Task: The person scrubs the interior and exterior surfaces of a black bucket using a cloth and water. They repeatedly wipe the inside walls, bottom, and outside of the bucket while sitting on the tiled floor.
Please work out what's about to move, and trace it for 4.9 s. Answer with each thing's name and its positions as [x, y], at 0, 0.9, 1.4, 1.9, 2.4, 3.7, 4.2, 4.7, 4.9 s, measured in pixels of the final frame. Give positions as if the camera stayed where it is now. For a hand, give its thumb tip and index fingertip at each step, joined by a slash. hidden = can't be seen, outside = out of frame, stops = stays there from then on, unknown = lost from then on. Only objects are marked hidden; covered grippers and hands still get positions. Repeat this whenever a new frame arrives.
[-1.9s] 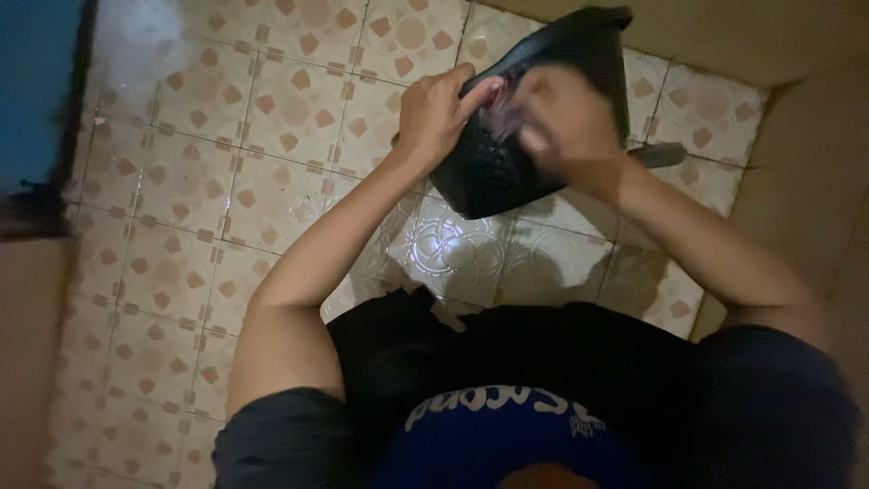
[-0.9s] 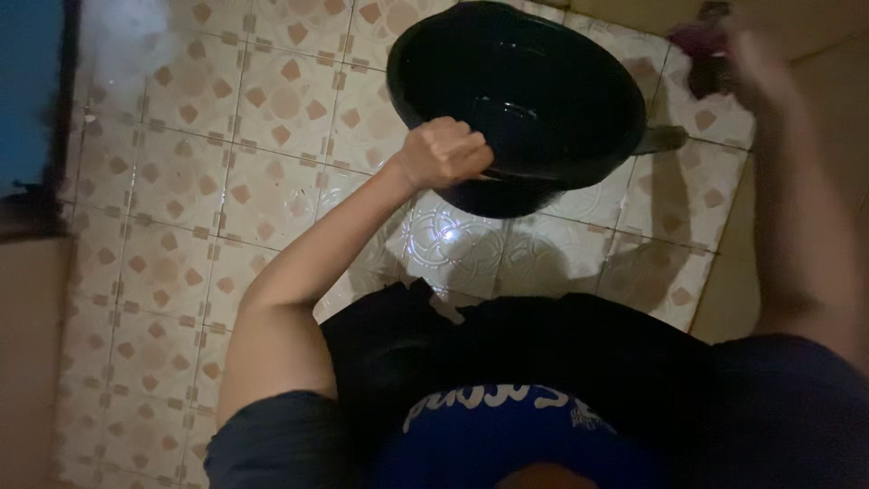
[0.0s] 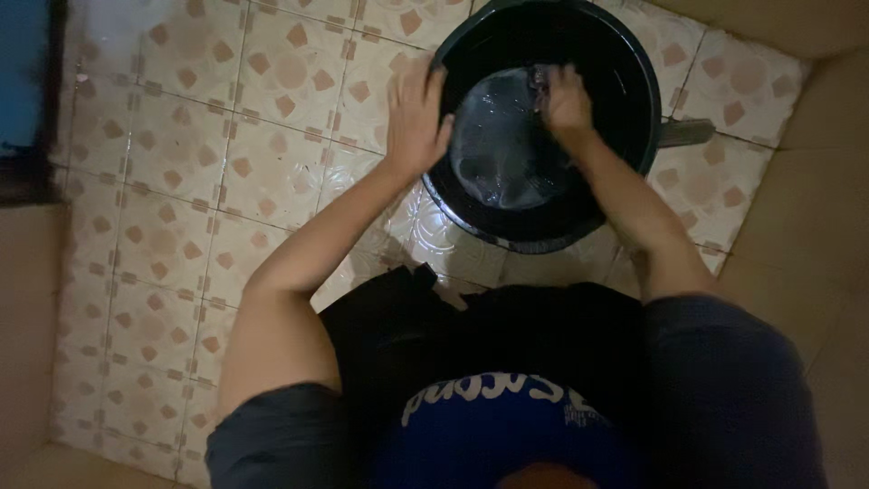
dark purple cloth: [542, 86] [484, 166] [466, 146] [475, 120] [547, 99] [469, 180] [493, 141] [503, 106] [470, 137]
left hand: [449, 128]/[444, 82] [429, 118]/[424, 53] stops
right hand: [549, 91]/[550, 69] [478, 163]/[473, 165] [464, 150]/[457, 134] [484, 129]/[471, 113] [537, 114]/[532, 92] [475, 166]/[473, 154] [493, 147]/[488, 139] [503, 104]/[489, 100] [480, 135]/[470, 121]

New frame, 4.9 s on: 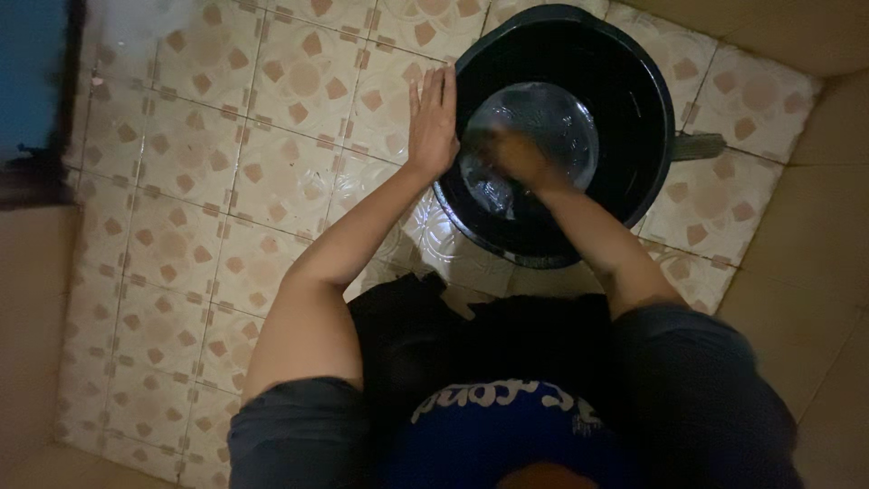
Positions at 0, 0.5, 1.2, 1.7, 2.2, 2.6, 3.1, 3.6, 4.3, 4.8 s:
black plastic bucket: [553, 136] [553, 128] [551, 136] [534, 146] [531, 137] [524, 137] [532, 138] [543, 134] [548, 138] [536, 142]
dark purple cloth: [485, 147] [476, 153] [542, 165] [523, 208] [499, 152] [533, 130] [549, 118] [479, 183] [519, 195] [521, 165]
left hand: [445, 127]/[447, 65] [445, 127]/[442, 64] [442, 126]/[448, 61] [446, 94]/[466, 41] [425, 119]/[413, 70] [440, 79]/[442, 37] [441, 97]/[421, 48] [435, 106]/[434, 61] [447, 96]/[449, 52] [436, 139]/[411, 99]
right hand: [495, 145]/[485, 131] [471, 155]/[471, 143] [542, 178]/[529, 162] [515, 192]/[506, 186] [497, 144]/[493, 143] [527, 140]/[529, 125] [538, 124]/[548, 102] [484, 180]/[473, 166] [515, 200]/[508, 183] [520, 170]/[520, 157]

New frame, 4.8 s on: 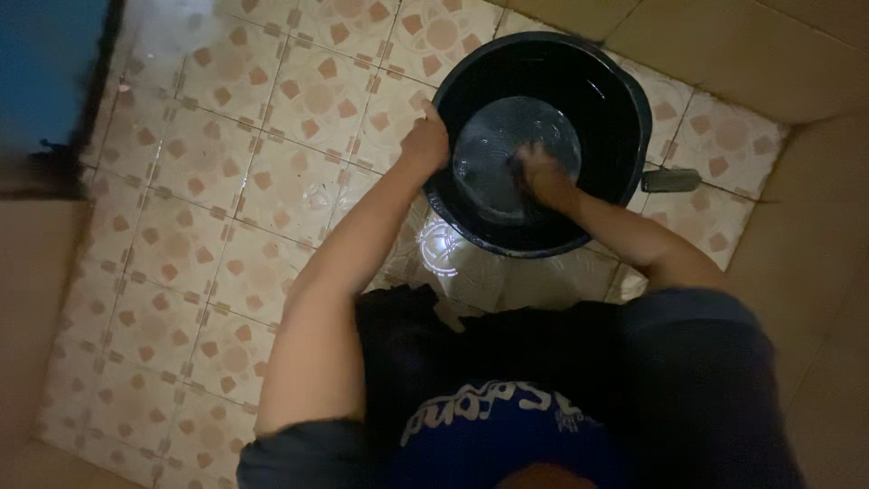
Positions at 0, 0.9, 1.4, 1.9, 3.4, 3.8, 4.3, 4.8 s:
dark purple cloth: [521, 168] [515, 161] [502, 171] [489, 181] [475, 188] [489, 181] [511, 164] [556, 137]
left hand: [443, 137]/[421, 98] [446, 107]/[449, 66] [446, 102]/[449, 62] [449, 101]/[451, 60] [449, 101]/[455, 59] [449, 100]/[454, 59] [446, 99]/[451, 57] [452, 103]/[433, 63]
right hand: [520, 172]/[521, 161] [515, 167]/[509, 155] [503, 181]/[499, 167] [492, 181]/[493, 174] [479, 183]/[468, 172] [489, 179]/[487, 177] [510, 173]/[504, 161] [551, 144]/[564, 118]

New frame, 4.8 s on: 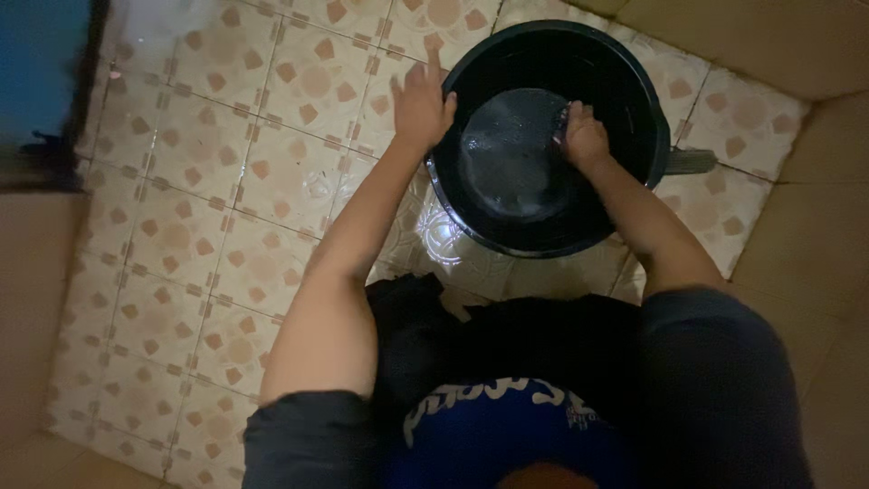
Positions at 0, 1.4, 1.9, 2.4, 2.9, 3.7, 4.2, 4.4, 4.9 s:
black plastic bucket: [547, 139] [524, 141] [527, 141] [537, 125] [537, 134] [541, 113] [543, 125] [537, 128] [536, 131]
dark purple cloth: [561, 129] [493, 150] [473, 195] [530, 118] [516, 138] [518, 129] [542, 118] [497, 158] [545, 118]
left hand: [451, 99]/[430, 56] [443, 83]/[439, 37] [436, 87]/[444, 42] [434, 97]/[435, 47] [441, 88]/[448, 43] [436, 113]/[426, 57] [439, 95]/[441, 49] [440, 88]/[443, 45] [435, 93]/[440, 42]
right hand: [556, 137]/[570, 110] [496, 148]/[493, 141] [472, 193]/[471, 195] [527, 127]/[528, 107] [514, 142]/[514, 140] [518, 131]/[520, 116] [535, 123]/[532, 116] [499, 159]/[497, 150] [547, 127]/[551, 105]

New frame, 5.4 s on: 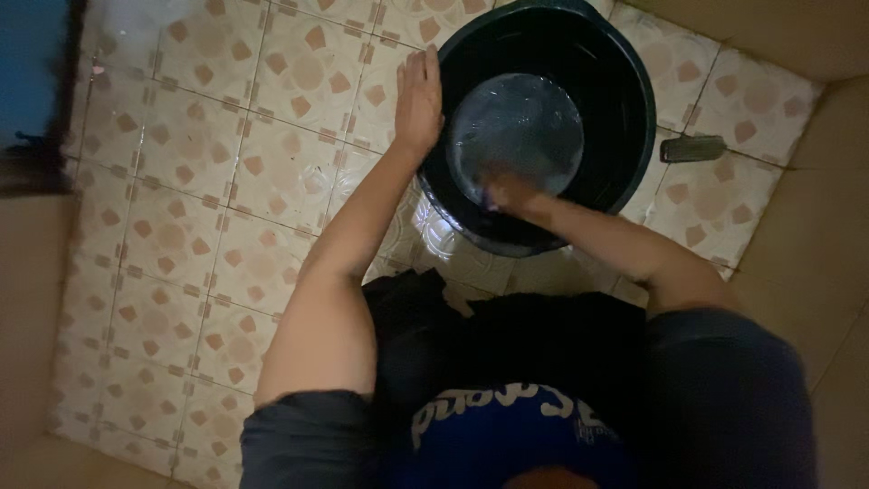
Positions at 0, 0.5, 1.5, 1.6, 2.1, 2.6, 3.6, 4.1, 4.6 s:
black plastic bucket: [535, 126] [529, 135] [523, 143] [528, 136] [523, 139] [526, 133] [524, 137] [528, 138] [531, 130]
dark purple cloth: [489, 193] [492, 164] [521, 139] [544, 112] [482, 177] [497, 178] [495, 157] [484, 189] [548, 106]
left hand: [429, 105]/[430, 46] [433, 84]/[438, 41] [432, 87]/[443, 38] [434, 93]/[442, 42] [432, 85]/[442, 37] [429, 91]/[431, 40] [434, 82]/[433, 30] [434, 79]/[431, 37] [430, 89]/[429, 36]
right hand: [490, 177]/[484, 178] [494, 165]/[496, 164] [520, 135]/[521, 124] [543, 116]/[550, 103] [494, 177]/[484, 164] [497, 174]/[493, 168] [501, 160]/[496, 153] [488, 181]/[486, 181] [545, 102]/[548, 98]

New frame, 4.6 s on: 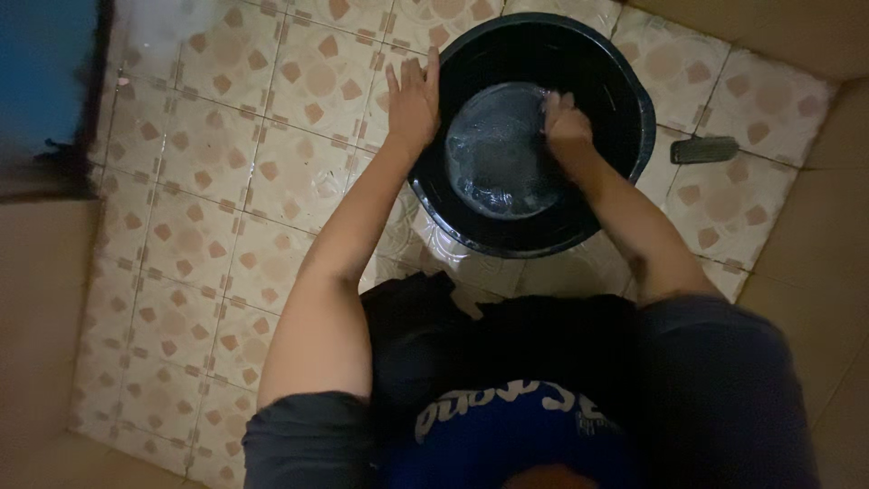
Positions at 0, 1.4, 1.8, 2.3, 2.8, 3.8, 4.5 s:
dark purple cloth: [549, 111] [532, 126] [475, 207] [538, 120] [502, 148] [536, 131] [523, 140]
right hand: [545, 107]/[549, 104] [536, 128]/[534, 114] [475, 198]/[471, 203] [532, 120]/[534, 114] [506, 147]/[503, 139] [531, 128]/[538, 112] [515, 139]/[513, 131]

